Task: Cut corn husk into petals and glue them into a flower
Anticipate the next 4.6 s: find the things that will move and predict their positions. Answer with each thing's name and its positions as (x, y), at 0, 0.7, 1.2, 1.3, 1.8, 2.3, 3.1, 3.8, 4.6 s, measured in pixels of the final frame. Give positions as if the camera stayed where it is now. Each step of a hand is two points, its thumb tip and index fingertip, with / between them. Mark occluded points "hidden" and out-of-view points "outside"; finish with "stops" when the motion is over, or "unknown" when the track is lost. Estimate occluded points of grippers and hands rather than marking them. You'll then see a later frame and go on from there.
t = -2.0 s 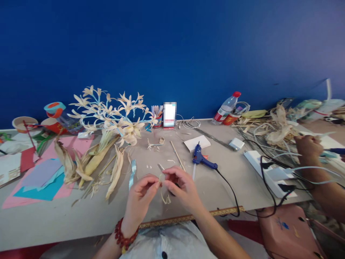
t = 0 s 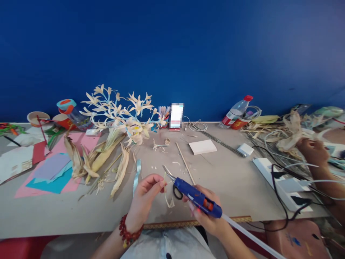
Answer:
blue hot glue gun: (196, 197) (194, 198) (195, 198) (194, 199) (195, 200) (195, 200) (196, 203) (195, 201) (216, 170)
right hand: (190, 202)/(186, 203) (188, 203)/(189, 207) (189, 204)/(190, 208) (189, 205)/(190, 208) (188, 205)/(191, 210) (189, 206)/(191, 210) (189, 207)/(191, 211) (188, 205)/(191, 211) (207, 175)/(207, 173)

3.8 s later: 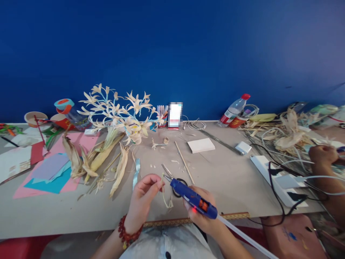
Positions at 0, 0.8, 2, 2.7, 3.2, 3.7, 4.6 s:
blue hot glue gun: (192, 197) (214, 167) (203, 160) stops
curled corn husk stem: (163, 195) (161, 190) (143, 197) (150, 194) (165, 191) (161, 193) (156, 196)
corn husk petal: hidden hidden (166, 141) (175, 156) (170, 170) (168, 176) (170, 177)
left hand: (161, 180)/(161, 186) (159, 178)/(159, 184) (153, 187)/(147, 193) (156, 182)/(155, 190) (164, 178)/(165, 182) (162, 181)/(163, 184) (164, 186)/(165, 188)
right hand: (186, 202)/(189, 208) (206, 173)/(205, 171) (172, 144)/(170, 144) (176, 159)/(179, 160) (170, 173)/(175, 177) (170, 179)/(172, 178) (170, 176)/(173, 179)

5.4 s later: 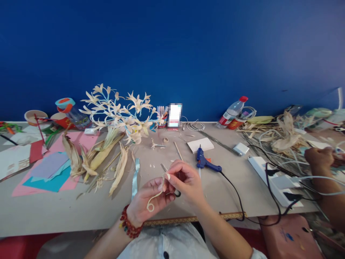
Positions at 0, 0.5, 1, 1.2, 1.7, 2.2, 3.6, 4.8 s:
curled corn husk stem: (156, 196) (156, 196) (156, 196) (156, 196) (156, 195) (157, 195) (157, 183) (146, 180)
corn husk petal: (167, 176) (167, 176) (167, 175) (167, 175) (168, 174) (169, 174) (158, 167) (144, 164)
left hand: (164, 185)/(164, 190) (165, 185)/(164, 187) (165, 185)/(163, 189) (165, 185)/(164, 188) (166, 185)/(164, 187) (166, 185)/(165, 186) (152, 176)/(154, 176) (141, 174)/(142, 174)
right hand: (167, 174)/(170, 178) (167, 174)/(168, 176) (166, 174)/(170, 178) (167, 173)/(169, 177) (167, 176)/(167, 175) (168, 176)/(168, 174) (190, 168)/(191, 178) (182, 165)/(181, 168)

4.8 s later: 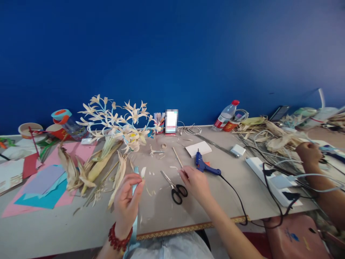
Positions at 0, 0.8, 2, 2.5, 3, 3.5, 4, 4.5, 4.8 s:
blue hot glue gun: (200, 163) (200, 163) (206, 189) (188, 201) (188, 201) (189, 201) (189, 203) stops
curled corn husk stem: (146, 189) (155, 187) (164, 189) (164, 192) stops
corn husk petal: (143, 172) (154, 170) (161, 170) (162, 172) stops
left hand: (141, 183)/(141, 182) (151, 181)/(151, 183) (158, 179)/(158, 184) (159, 182)/(159, 189) stops
right hand: (182, 171)/(181, 174) (209, 171)/(203, 162) (196, 192)/(196, 192) (186, 204)/(184, 199) (186, 203)/(186, 200) (185, 203)/(188, 201) (185, 203)/(189, 204) stops

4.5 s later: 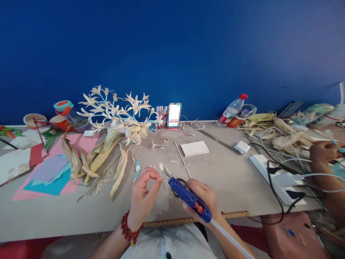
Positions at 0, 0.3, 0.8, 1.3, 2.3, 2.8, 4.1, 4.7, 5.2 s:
blue hot glue gun: (189, 199) (189, 200) (191, 184) (201, 160) stops
curled corn husk stem: (164, 186) (164, 187) (163, 190) (156, 185) (161, 187) (165, 188) (168, 190) stops
corn husk petal: (161, 167) (161, 167) (159, 168) (153, 166) (157, 166) (162, 166) (164, 169) stops
corn husk petal: (165, 140) (165, 140) (165, 140) (165, 140) (172, 138) (175, 168) (171, 181) (173, 179) (167, 179)
left hand: (160, 177)/(159, 184) (160, 177)/(159, 184) (157, 178)/(156, 184) (152, 175)/(150, 178) (157, 176)/(155, 180) (162, 176)/(161, 181) (164, 177)/(163, 184) stops
right hand: (185, 198)/(189, 199) (185, 200)/(188, 200) (188, 183)/(188, 180) (207, 168)/(203, 159) (171, 137)/(172, 139) (176, 167)/(172, 168) (171, 172)/(169, 178) (170, 171)/(168, 177) (172, 173)/(169, 168)

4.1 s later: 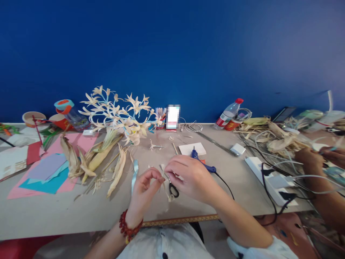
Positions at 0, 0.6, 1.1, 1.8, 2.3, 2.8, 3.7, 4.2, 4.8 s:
curled corn husk stem: (165, 189) (165, 188) (164, 190) (164, 191) (164, 193) (160, 194) (157, 198) (153, 197) (136, 194)
corn husk petal: (162, 168) (162, 167) (161, 168) (161, 168) (161, 169) (161, 168) (159, 175) (156, 173) (136, 168)
corn husk petal: (169, 175) (171, 173) (164, 174) (165, 174) (165, 174) (161, 175) (154, 185) (151, 183) (131, 178)
left hand: (162, 176)/(161, 183) (162, 176)/(161, 182) (161, 177)/(160, 183) (161, 178)/(160, 185) (161, 179)/(160, 185) (161, 180)/(161, 185) (160, 185)/(161, 191) (157, 184)/(158, 189) (139, 178)/(141, 184)
right hand: (168, 170)/(167, 176) (167, 170)/(166, 175) (169, 172)/(166, 167) (169, 171)/(168, 175) (168, 173)/(167, 173) (173, 175)/(172, 173) (170, 181)/(177, 183) (169, 182)/(165, 185) (200, 168)/(199, 167)

